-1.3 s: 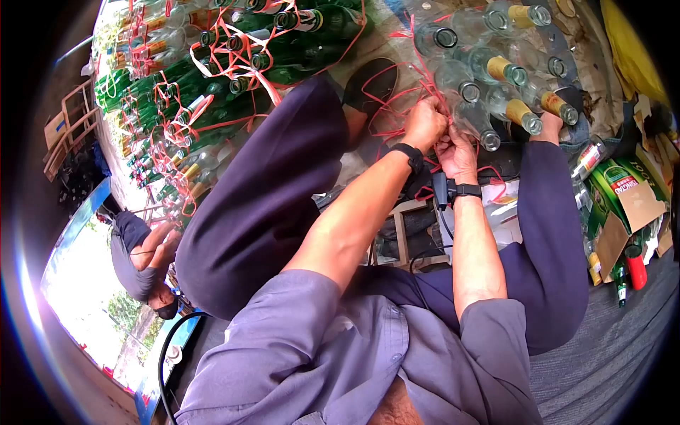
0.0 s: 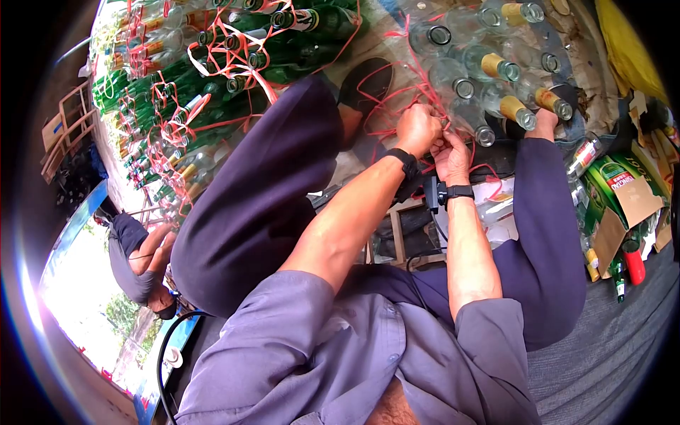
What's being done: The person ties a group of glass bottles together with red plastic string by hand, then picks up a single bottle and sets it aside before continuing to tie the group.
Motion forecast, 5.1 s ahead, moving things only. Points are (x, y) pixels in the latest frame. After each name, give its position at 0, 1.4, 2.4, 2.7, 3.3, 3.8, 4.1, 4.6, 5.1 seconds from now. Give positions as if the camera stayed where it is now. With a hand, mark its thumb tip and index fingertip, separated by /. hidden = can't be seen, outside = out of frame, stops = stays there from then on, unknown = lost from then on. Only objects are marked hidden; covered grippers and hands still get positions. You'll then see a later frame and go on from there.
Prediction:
red plastic string: (427, 98) (440, 112) (440, 124) (441, 145) (430, 180) (432, 223) (449, 204) (449, 191) (440, 190)
left hand: (438, 118)/(436, 118) (453, 130)/(453, 129) (441, 128)/(440, 132) (434, 122)/(432, 126) (449, 173)/(459, 156) (432, 211)/(439, 192) (447, 178)/(443, 173) (450, 148)/(451, 153) (477, 160)/(495, 139)
right hand: (446, 128)/(444, 124) (449, 138)/(437, 143) (447, 148)/(439, 154) (447, 154)/(440, 160) (407, 192)/(411, 192) (441, 221)/(439, 226) (469, 213)/(464, 213) (466, 193)/(459, 195) (463, 154)/(452, 163)

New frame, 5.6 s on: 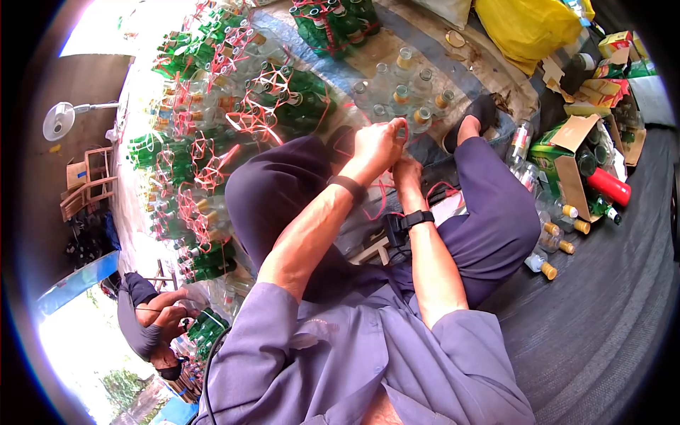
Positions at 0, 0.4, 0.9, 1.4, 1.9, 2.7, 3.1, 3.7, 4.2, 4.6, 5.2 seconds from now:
red plastic string: (382, 189) (387, 182) (396, 170) (395, 176) (397, 180) (402, 187) (390, 174) (380, 186) (357, 144) (353, 113) (423, 116)
left hand: (402, 136)/(399, 120) (408, 134)/(394, 123) (410, 134)/(398, 121) (410, 135)/(396, 124) (409, 135)/(395, 125) (393, 158)/(389, 146) (381, 169)/(381, 148) (373, 186)/(374, 157) (286, 150)/(300, 128) (269, 96)/(271, 102) (391, 28)/(392, 32)
right hand: (391, 153)/(388, 159) (397, 159)/(394, 159) (386, 178)/(383, 186) (388, 188)/(390, 198) (378, 200)/(383, 209) (368, 200)/(371, 206) (363, 218)/(369, 219) (385, 181)/(375, 154) (412, 146)/(406, 158) (448, 133)/(436, 137) (458, 117)/(448, 116)

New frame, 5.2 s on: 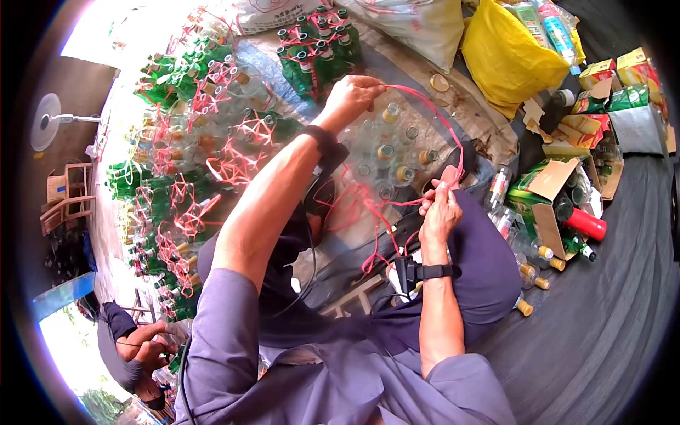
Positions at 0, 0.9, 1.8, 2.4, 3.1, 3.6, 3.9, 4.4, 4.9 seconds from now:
red plastic string: (409, 181) (363, 195) (357, 208) (359, 205) (375, 218) (384, 205) (387, 206) (388, 218) (390, 214)
left hand: (383, 86)/(383, 89) (330, 160)/(328, 163) (378, 276)/(380, 278) (296, 322)/(297, 311) (373, 225)/(361, 202) (391, 202)/(378, 166) (392, 197)/(386, 171) (391, 196)/(386, 177) (391, 199)/(383, 170)
right hand: (443, 181)/(433, 179) (415, 185)/(416, 182) (362, 213)/(358, 215) (369, 217)/(366, 218) (373, 219)/(373, 229) (365, 221)/(365, 226) (369, 222)/(366, 226) (387, 224)/(383, 229) (392, 223)/(388, 225)

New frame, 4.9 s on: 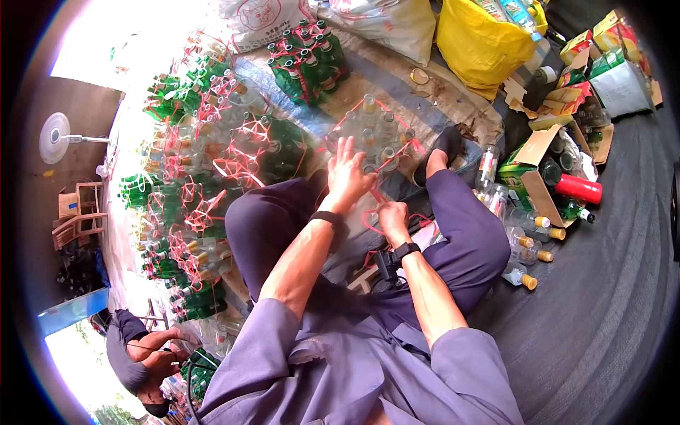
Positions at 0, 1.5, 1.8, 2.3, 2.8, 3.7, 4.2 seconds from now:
red plastic string: (377, 193) (379, 189) (376, 188) (379, 173) (359, 165) stops
left hand: (374, 176)/(365, 152) (369, 163)/(372, 165) (368, 164)/(373, 163) (367, 163)/(371, 169) (368, 163)/(371, 161) stops
right hand: (382, 204)/(379, 206) (384, 193)/(383, 202) (379, 191)/(378, 199) (399, 177)/(396, 181) (379, 149)/(387, 139) (383, 158)/(391, 155) (379, 154)/(393, 152)

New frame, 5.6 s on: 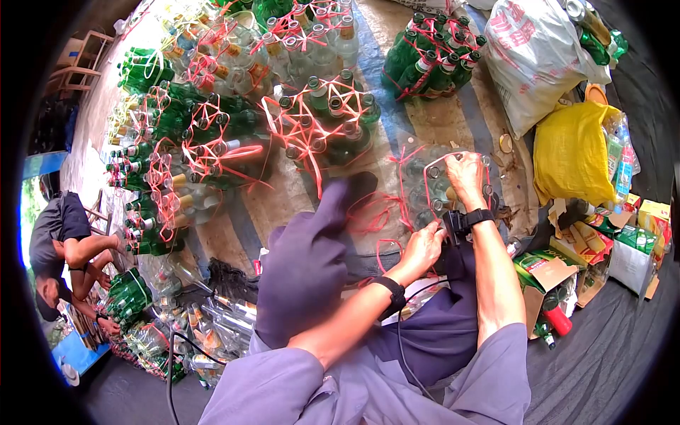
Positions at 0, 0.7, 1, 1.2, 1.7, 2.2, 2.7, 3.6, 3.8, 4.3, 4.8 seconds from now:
red plastic string: (429, 202) (430, 207) (430, 207) (431, 206) (428, 205) (431, 211) (434, 216) (436, 211) (436, 211) (436, 215) (438, 220)
right hand: (450, 153)/(455, 163) (457, 189)/(475, 192) (459, 184)/(462, 187) (458, 175)/(461, 180) (470, 187)/(481, 186) (612, 277)/(611, 266) (549, 328)/(542, 327) (520, 312)/(525, 311) (501, 298)/(505, 298) (505, 313)/(509, 314) (493, 339)/(498, 336)

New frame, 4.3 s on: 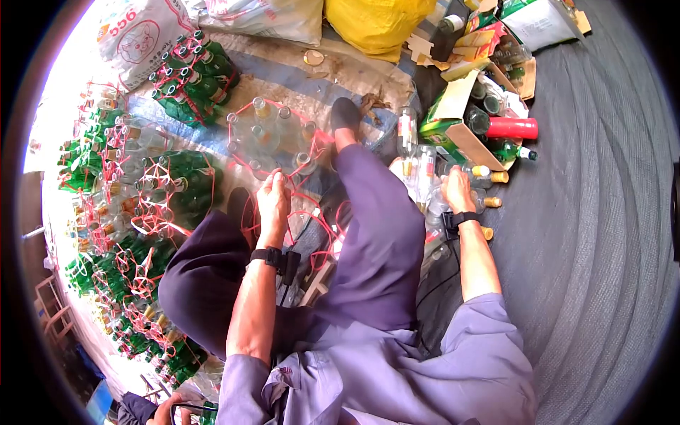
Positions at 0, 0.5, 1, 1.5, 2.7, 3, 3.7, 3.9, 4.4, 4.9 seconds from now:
red plastic string: (266, 173) (267, 175) (263, 176) (262, 174) (265, 172) (264, 173) (263, 174) (263, 175) (268, 184) (281, 191)
clear glass bottle with gold neck: (446, 210) (446, 210) (449, 216) (430, 171) (263, 138) (274, 142) (290, 140) (289, 137) (283, 141) (288, 150)
left hand: (278, 171)/(282, 166) (279, 171)/(284, 167) (280, 171)/(282, 166) (279, 172)/(281, 169) (281, 171)/(282, 168) (280, 172)/(281, 168) (279, 171)/(279, 166) (276, 172)/(274, 167) (285, 183)/(275, 183) (310, 194)/(310, 183)
right hand: (445, 174)/(452, 170) (462, 205)/(464, 199) (464, 212)/(468, 206) (471, 162)/(472, 148) (262, 136)/(261, 119) (261, 142)/(266, 125) (287, 164)/(272, 126) (290, 161)/(273, 127) (277, 146)/(274, 136) (279, 195)/(288, 189)

